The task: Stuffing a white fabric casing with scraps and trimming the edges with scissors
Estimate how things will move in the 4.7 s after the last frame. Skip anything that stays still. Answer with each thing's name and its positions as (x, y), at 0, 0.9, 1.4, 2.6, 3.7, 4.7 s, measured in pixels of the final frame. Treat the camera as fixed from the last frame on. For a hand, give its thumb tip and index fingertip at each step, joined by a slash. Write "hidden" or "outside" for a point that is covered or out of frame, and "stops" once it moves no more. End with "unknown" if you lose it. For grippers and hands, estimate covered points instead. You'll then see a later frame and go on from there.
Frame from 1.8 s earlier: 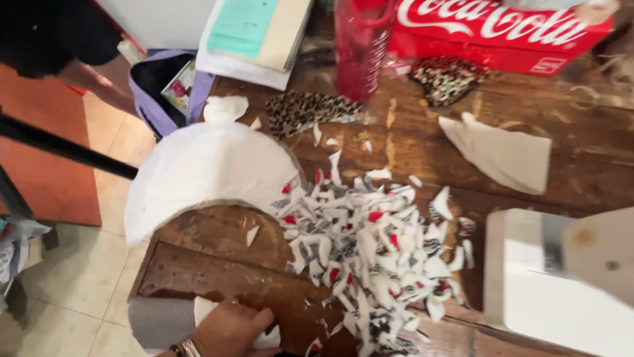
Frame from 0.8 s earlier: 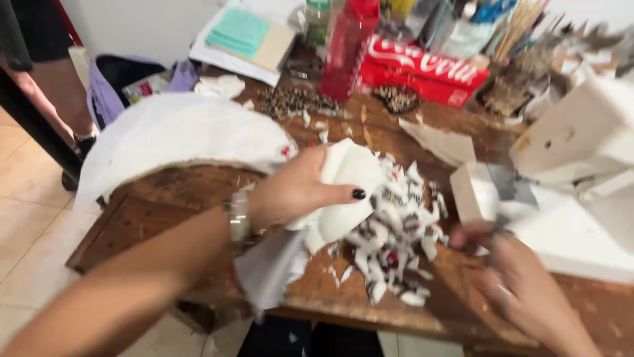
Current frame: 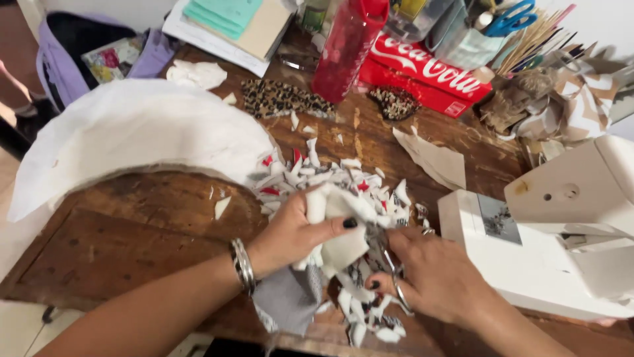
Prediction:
white foam and grey fabric piece: (319, 258) (324, 264) (327, 269) (373, 239) (371, 253) (364, 254)
metal scissors: (386, 260) (380, 255) (374, 247) (408, 233) (408, 250) (410, 241)
left hand: (349, 226)/(351, 214) (353, 231)/(358, 223) (360, 238)/(361, 230) (406, 213)/(396, 214) (408, 227)/(397, 235) (401, 229)/(390, 233)
right hand: (367, 283)/(386, 244) (369, 288)/(387, 284) (371, 287)/(369, 275) (410, 269)/(412, 285) (409, 285)/(402, 293) (423, 274)/(406, 292)

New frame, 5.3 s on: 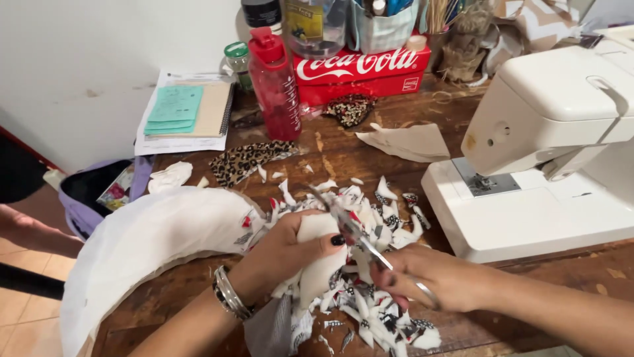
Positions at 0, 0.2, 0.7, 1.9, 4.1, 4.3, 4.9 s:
white foam and grey fabric piece: (309, 273) (287, 263) (177, 295) (300, 300) (286, 284) (276, 253) (222, 229)
metal scissors: (367, 245) (419, 228) (436, 276) (381, 286) (499, 329) (449, 280) (429, 184)
pile of foam and fabric scraps: (357, 253) (357, 253) (357, 253) (357, 253) (357, 253) (357, 228) (313, 207)
left hand: (340, 242)/(345, 231) (315, 229)/(325, 217) (285, 297)/(253, 289) (335, 265)/(336, 267) outside/(382, 350) (366, 318)/(357, 308) (329, 236)/(347, 235)
right hand: (388, 279)/(401, 301) (428, 263)/(442, 293) (479, 307)/(463, 337) (402, 330)/(417, 335) outside/(453, 344) (402, 303)/(404, 294) (383, 212)/(376, 200)

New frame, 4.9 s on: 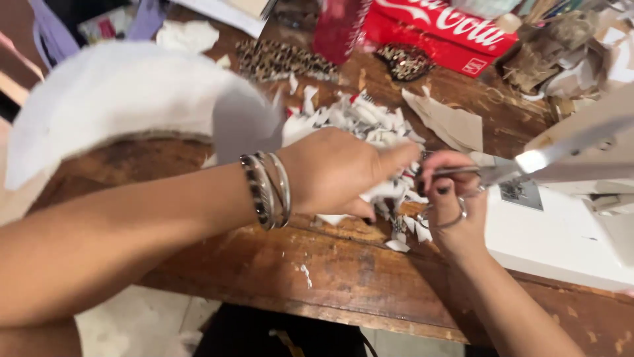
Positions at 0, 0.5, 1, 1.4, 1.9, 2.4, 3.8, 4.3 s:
white foam and grey fabric piece: (250, 124) (325, 208) (328, 194) (330, 159) (312, 246) (320, 266) (294, 252) (295, 256)
metal scissors: (500, 173) (427, 181) (453, 177) (445, 171) (435, 196) (431, 199) (378, 220) (387, 215)
pile of foam and fabric scraps: (362, 144) (354, 155) stops
left hand: (359, 182)/(384, 188) (370, 201)/(382, 160) (306, 157)/(302, 132) (316, 78)/(338, 57) (362, 208)/(416, 168) (370, 250)/(388, 163) (359, 198)/(367, 189) (353, 194)/(361, 179)
right hand: (438, 180)/(424, 167) (367, 203)/(377, 179) (393, 197)/(396, 184) (391, 196)/(401, 194) (379, 233)/(383, 182) (372, 221)/(363, 200) (356, 256)/(379, 223) (375, 250)/(387, 264)

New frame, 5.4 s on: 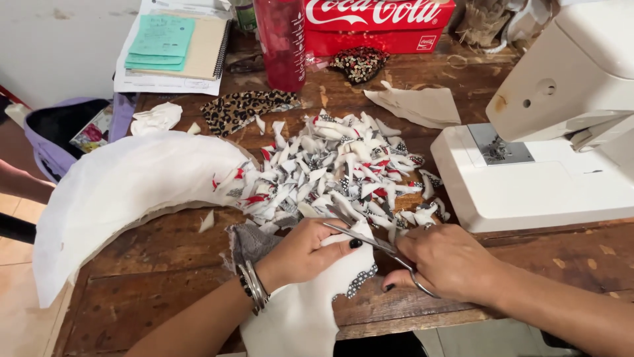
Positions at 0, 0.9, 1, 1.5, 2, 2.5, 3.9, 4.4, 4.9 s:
white foam and grey fabric piece: (302, 293) (302, 301) (305, 300) (312, 303) (307, 300) (291, 309) (309, 276) (307, 278) (317, 299)
metal scissors: (381, 246) (387, 258) (383, 257) (380, 261) (376, 262) (384, 252) (390, 191) (384, 198) (378, 240)
left hand: (358, 246)/(361, 248) (362, 257)/(373, 248) (360, 254)/(368, 250) (365, 260)/(352, 275) (368, 253)/(352, 272) (358, 258)/(371, 241) (317, 232)/(304, 206) (320, 214)/(317, 223) (333, 233)/(337, 232)
right hand: (384, 286)/(418, 260) (392, 302)/(409, 267) (391, 305)/(411, 268) (382, 296)/(404, 265) (381, 295)/(410, 278) (391, 285)/(404, 269) (360, 226)/(366, 221) (377, 238)/(381, 233) (374, 283)/(386, 232)

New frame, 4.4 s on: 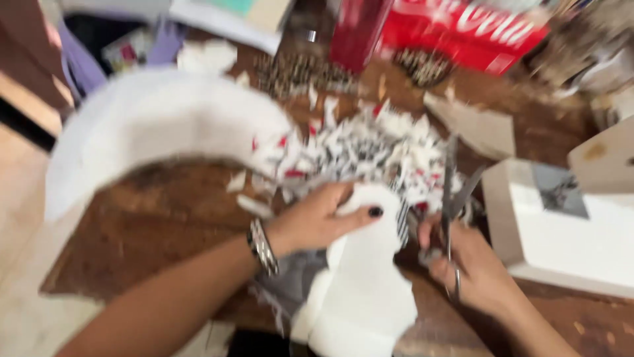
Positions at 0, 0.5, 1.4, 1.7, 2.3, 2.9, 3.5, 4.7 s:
white foam and grey fabric piece: (347, 273) (351, 296) (344, 285) (351, 290) (355, 292) (350, 263) (352, 195) (320, 265)
metal scissors: (449, 213) (417, 252) (440, 248) (421, 275) (424, 260) (453, 219) (472, 191) (476, 218)
left hand: (379, 212)/(370, 218) (389, 234)/(388, 234) (382, 228)/(383, 210) (384, 242)/(383, 213) (385, 235)/(384, 215) (384, 234)/(360, 217) (313, 186)/(299, 126) (389, 226)/(371, 219)
right hand: (437, 255)/(426, 247) (404, 294)/(425, 245) (434, 293)/(445, 289) (408, 320)/(423, 275) (405, 298)/(415, 273) unknown

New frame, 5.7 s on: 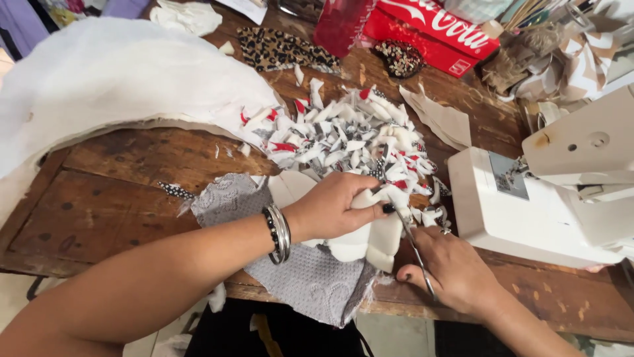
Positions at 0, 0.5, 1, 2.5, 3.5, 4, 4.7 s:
white foam and grey fabric piece: (312, 248) (315, 245) (320, 247) (330, 250) (336, 255) (336, 255) (341, 261)
metal scissors: (410, 238) (404, 232) (407, 242) (393, 249) (389, 246) stops
left hand: (388, 212)/(364, 212) (388, 218)/(359, 226) (383, 217)/(389, 211) (377, 226)/(384, 223) (374, 229)/(374, 216) (375, 225)/(380, 217) (379, 228)/(379, 226)
right hand: (397, 270)/(414, 246) (393, 265)/(425, 258) (397, 273)/(419, 254) (387, 280)/(402, 248) (386, 283)/(416, 257) (389, 283)/(416, 260) (388, 274)/(418, 259)

